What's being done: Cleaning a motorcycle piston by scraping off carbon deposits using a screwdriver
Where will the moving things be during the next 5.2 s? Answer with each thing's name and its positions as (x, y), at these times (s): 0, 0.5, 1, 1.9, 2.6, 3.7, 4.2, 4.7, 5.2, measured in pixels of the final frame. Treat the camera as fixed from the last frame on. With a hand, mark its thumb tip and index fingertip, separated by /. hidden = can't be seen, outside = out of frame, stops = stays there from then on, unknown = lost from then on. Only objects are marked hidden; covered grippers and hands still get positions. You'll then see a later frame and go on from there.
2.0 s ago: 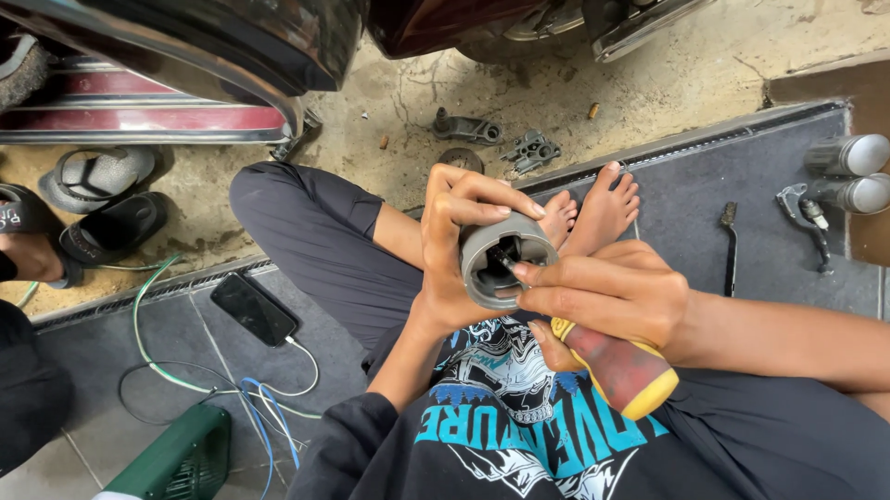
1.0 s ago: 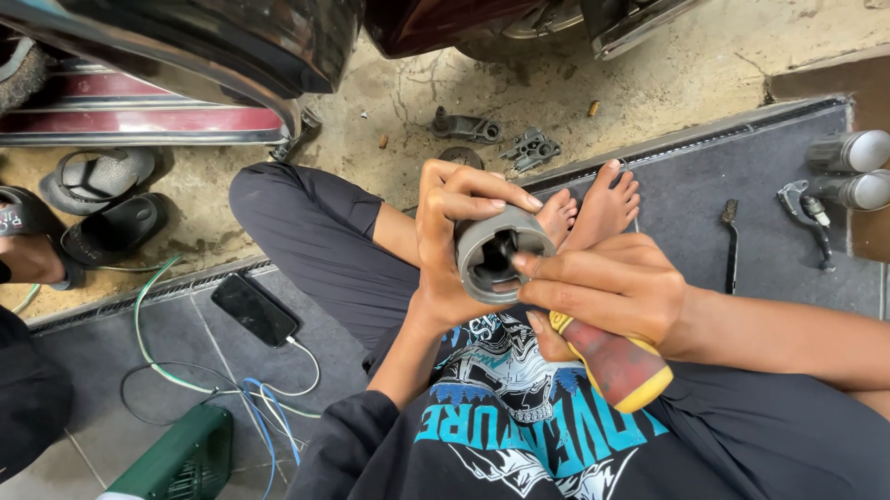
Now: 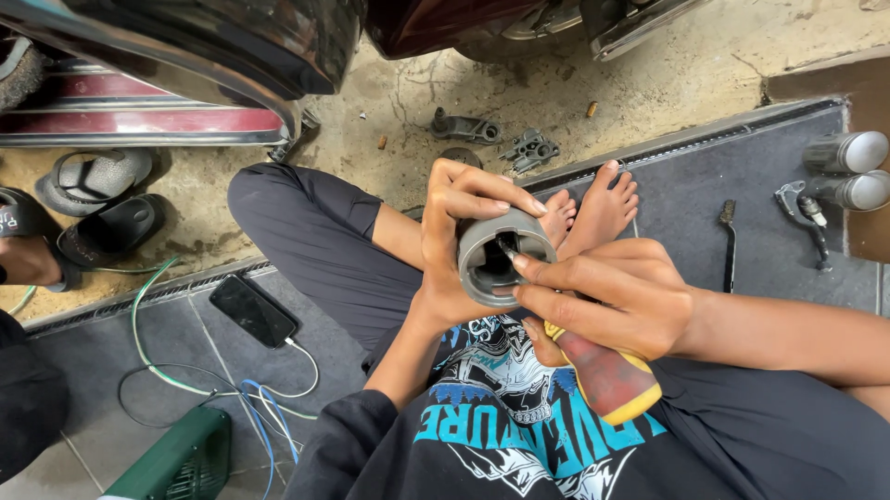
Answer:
grey metal piston: (505, 258) (496, 253) (498, 260) (492, 255) (496, 252) (513, 236) (520, 237) (520, 238) (513, 235)
red and yellow screwdriver: (591, 358) (580, 346) (585, 358) (575, 353) (578, 350) (605, 347) (614, 321) (601, 324) (595, 317)
left hand: (546, 234)/(495, 221) (542, 226)/(487, 220) (546, 224)/(484, 222) (551, 219)/(478, 216) (553, 217)/(475, 217) (548, 265)/(532, 191) (561, 240)/(520, 192) (560, 220)/(527, 192) (557, 217)/(516, 190)
right hand: (534, 312)/(520, 292) (528, 305)/(515, 286) (554, 328)/(519, 291) (527, 311)/(515, 288) (539, 311)/(516, 286) (544, 304)/(539, 279) (551, 274)/(545, 261) (540, 276)/(527, 274) (533, 274)/(525, 269)

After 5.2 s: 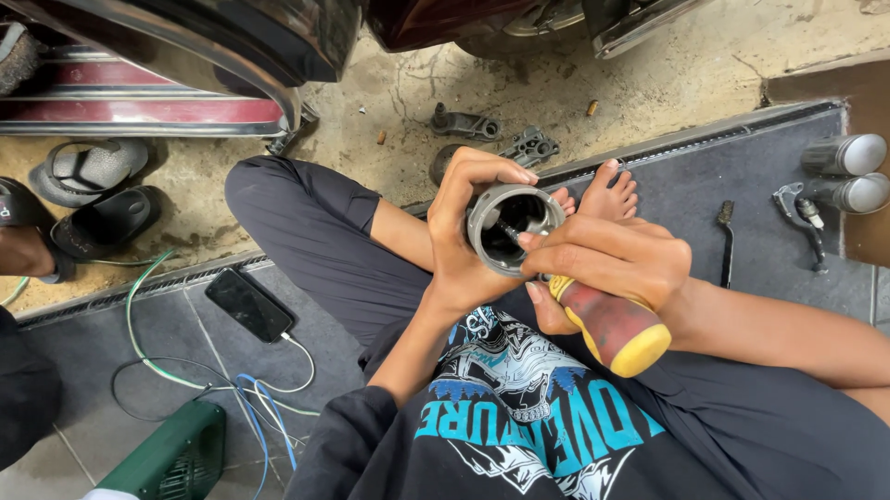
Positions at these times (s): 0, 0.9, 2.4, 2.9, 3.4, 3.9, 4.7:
red and yellow screwdriver: (597, 312) (593, 295) (609, 275) (612, 267) (604, 274) (614, 278) (604, 273)
left hand: (560, 212)/(520, 184) (562, 207)/(517, 186) (554, 229)/(516, 186) (554, 230)/(517, 189) (553, 228)/(513, 187) (555, 230)/(514, 190) (547, 230)/(511, 189)
right hand: (534, 270)/(526, 264) (531, 258)/(524, 260) (543, 244)/(540, 244) (540, 243)/(541, 252) (539, 244)/(539, 247) (547, 247)/(543, 251) (538, 241)/(535, 245)

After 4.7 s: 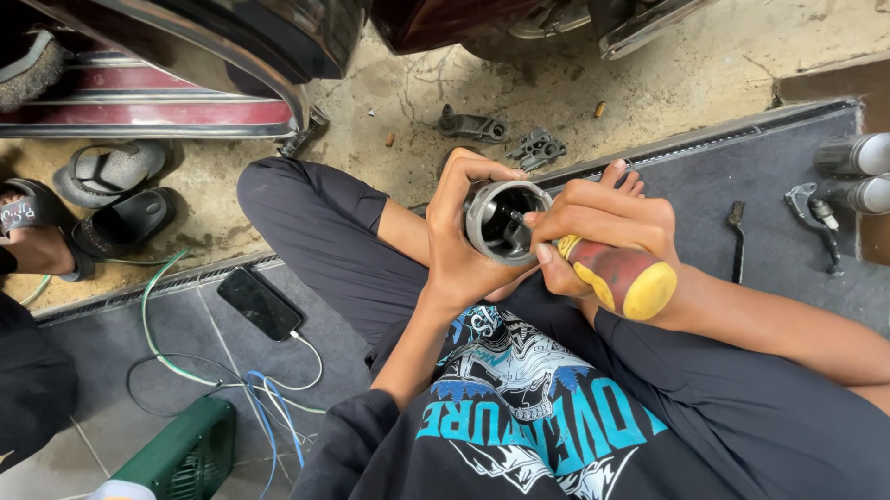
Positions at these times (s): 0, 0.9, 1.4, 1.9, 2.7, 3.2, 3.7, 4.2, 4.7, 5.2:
grey metal piston: (509, 221) (513, 223) (517, 219) (518, 222) (518, 224) (518, 222) (527, 225) (521, 222) stops
red and yellow screwdriver: (605, 267) (613, 261) (608, 269) (608, 274) (609, 276) (610, 270) (634, 258) (617, 267) stops
left hand: (548, 223)/(513, 183) (556, 223)/(518, 184) (554, 219)/(521, 183) (556, 223)/(523, 184) (555, 223)/(523, 186) (552, 219)/(525, 183) (568, 220)/(533, 186) (558, 217)/(529, 183) stops
right hand: (540, 236)/(536, 239) (544, 236)/(545, 243) (542, 243)/(543, 245) (544, 244)/(543, 243) (548, 243)/(543, 241) (546, 240)/(543, 241) (564, 234)/(558, 243) (548, 236)/(551, 244) (542, 243)/(542, 243) (544, 238)/(541, 241)

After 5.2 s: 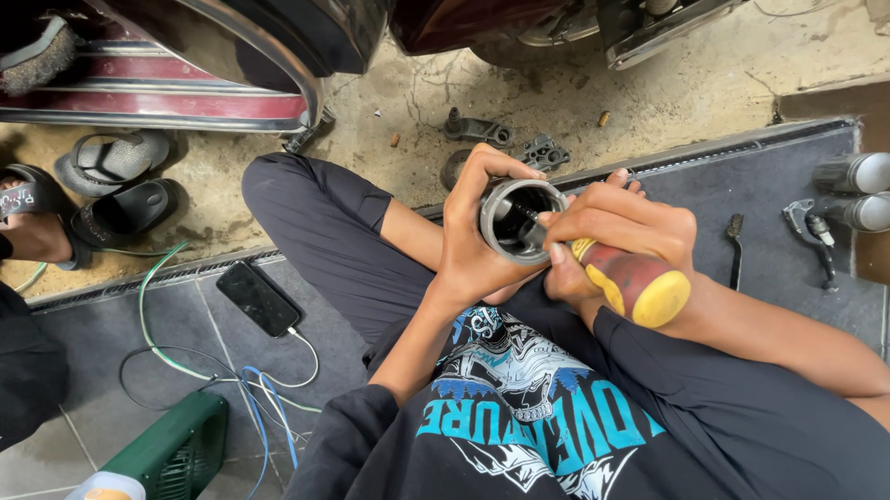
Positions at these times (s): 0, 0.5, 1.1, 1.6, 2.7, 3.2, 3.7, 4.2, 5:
grey metal piston: (524, 221) (519, 217) (517, 213) (520, 214) (517, 212) (515, 216) (526, 213) (511, 207) (508, 199)
red and yellow screwdriver: (617, 271) (605, 274) (603, 265) (613, 266) (609, 259) (602, 266) (596, 280) (576, 263) (588, 258)
left hand: (561, 221)/(532, 181) (556, 221)/(527, 184) (553, 213)/(525, 177) (560, 217)/(527, 177) (555, 216)/(522, 179) (553, 220)/(520, 179) (555, 245)/(526, 173) (544, 215)/(532, 172) (548, 215)/(509, 127)
right hand: (549, 238)/(546, 241) (543, 242)/(537, 242) (540, 234)/(537, 240) (548, 232)/(549, 244) (545, 228)/(549, 238) (542, 232)/(541, 242) (542, 249)/(542, 238) (528, 274)/(517, 228) (542, 252)/(514, 226)

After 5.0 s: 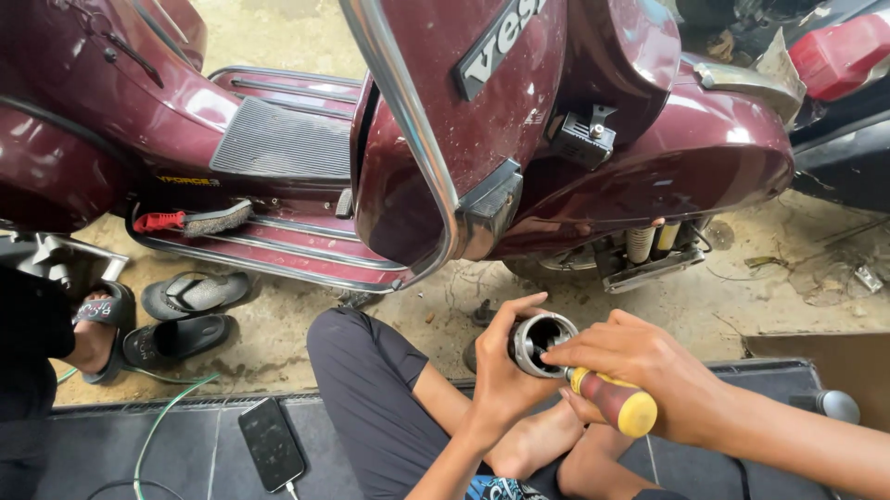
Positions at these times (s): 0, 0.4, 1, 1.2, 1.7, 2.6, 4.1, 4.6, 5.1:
grey metal piston: (544, 344) (564, 359) (581, 366) (575, 361) (553, 352) (545, 354) (541, 351) (545, 343) (552, 356)
red and yellow screwdriver: (601, 392) (620, 421) (651, 436) (645, 431) (625, 415) (611, 407) (605, 399) (595, 409) (634, 392)
left hand: (571, 360)/(548, 298) (588, 357)/(586, 326) (615, 371)/(610, 339) (606, 363)/(602, 334) (591, 362)/(578, 323) (587, 364)/(568, 328) (580, 372)/(567, 332) (582, 352)/(566, 319) (598, 390)/(579, 334)
right hand: (568, 385)/(548, 361) (575, 404)/(565, 377) (600, 409)/(584, 390) (596, 403)/(578, 379) (582, 393)/(561, 368) (575, 386)/(554, 368) (570, 389)/(557, 383) (573, 382)/(549, 366) (597, 390)/(567, 387)

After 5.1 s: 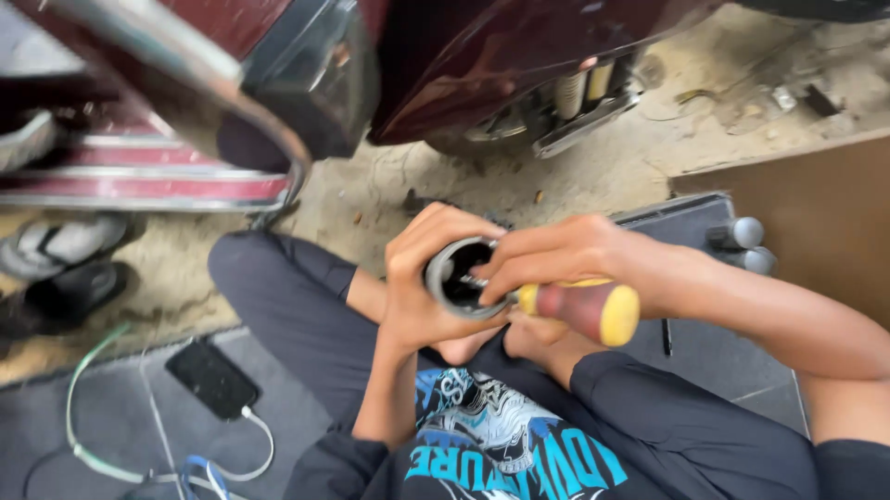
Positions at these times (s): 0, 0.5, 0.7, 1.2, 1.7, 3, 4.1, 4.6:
grey metal piston: (469, 276) (492, 286) (489, 279) (470, 278) (480, 276) (470, 276) (462, 272) (459, 269)
red and yellow screwdriver: (563, 301) (599, 341) (598, 329) (580, 325) (593, 299) (578, 297) (564, 295) (561, 305)
left hand: (523, 310)/(499, 243) (539, 317)/(523, 245) (535, 307)/(521, 242) (523, 306)/(500, 242) (528, 301)/(512, 244) (513, 298)/(494, 244) (507, 288)/(487, 238) (503, 286)/(486, 233)
right hand: (522, 308)/(491, 306) (541, 309)/(531, 304) (531, 305)/(526, 297) (514, 304)/(505, 300) (525, 299)/(512, 299) (503, 284)/(503, 290) (490, 281)/(493, 289) (486, 286)/(487, 287)

